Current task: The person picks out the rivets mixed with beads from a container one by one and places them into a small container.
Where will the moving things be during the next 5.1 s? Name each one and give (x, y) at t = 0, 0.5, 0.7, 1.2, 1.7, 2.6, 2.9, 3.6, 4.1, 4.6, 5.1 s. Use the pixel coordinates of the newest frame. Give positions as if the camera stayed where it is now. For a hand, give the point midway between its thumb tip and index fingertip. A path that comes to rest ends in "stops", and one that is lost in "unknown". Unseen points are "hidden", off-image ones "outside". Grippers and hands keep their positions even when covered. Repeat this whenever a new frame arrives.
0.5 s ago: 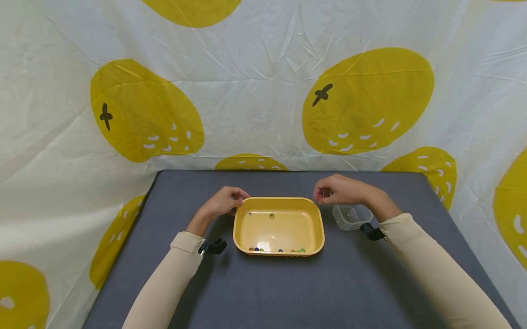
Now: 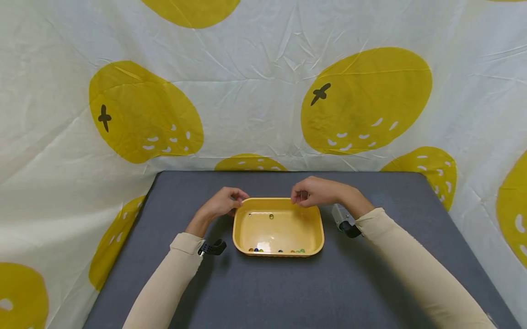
small metal rivet: (249, 214) (249, 214) (249, 214) (249, 214) (249, 214) hidden hidden hidden (263, 223) (272, 219) (288, 212)
right hand: (302, 206) (288, 210) (283, 211) (270, 215) (259, 220) (252, 231) (253, 232) (262, 228) (269, 225) (279, 219) (293, 213)

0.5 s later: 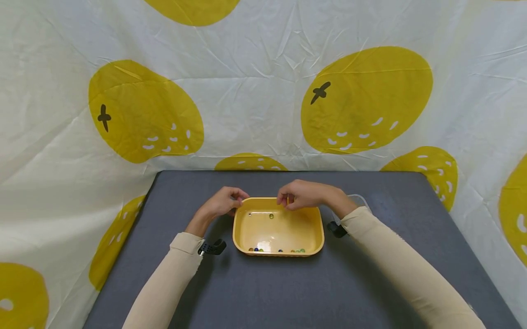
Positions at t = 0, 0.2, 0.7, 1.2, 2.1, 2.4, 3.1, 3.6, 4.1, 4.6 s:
small metal rivet: (249, 214) (249, 214) (249, 214) (249, 214) hidden hidden hidden (263, 222) (272, 218) (288, 211)
right hand: (288, 209) (283, 210) (270, 214) (259, 220) (252, 231) (252, 231) (261, 227) (269, 224) (279, 218) (293, 212)

